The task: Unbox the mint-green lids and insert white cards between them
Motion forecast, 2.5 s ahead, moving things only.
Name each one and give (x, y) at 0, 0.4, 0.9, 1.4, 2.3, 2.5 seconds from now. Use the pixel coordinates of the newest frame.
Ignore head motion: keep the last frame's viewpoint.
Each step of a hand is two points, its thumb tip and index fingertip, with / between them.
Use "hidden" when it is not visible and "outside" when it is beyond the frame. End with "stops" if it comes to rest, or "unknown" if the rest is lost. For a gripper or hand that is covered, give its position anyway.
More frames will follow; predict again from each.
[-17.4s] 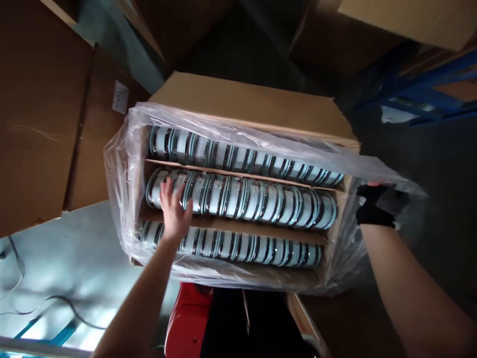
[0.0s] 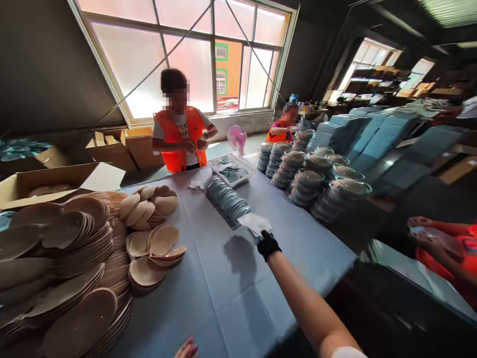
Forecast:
right hand: (260, 226)/(257, 226) (226, 189)/(225, 190) unknown

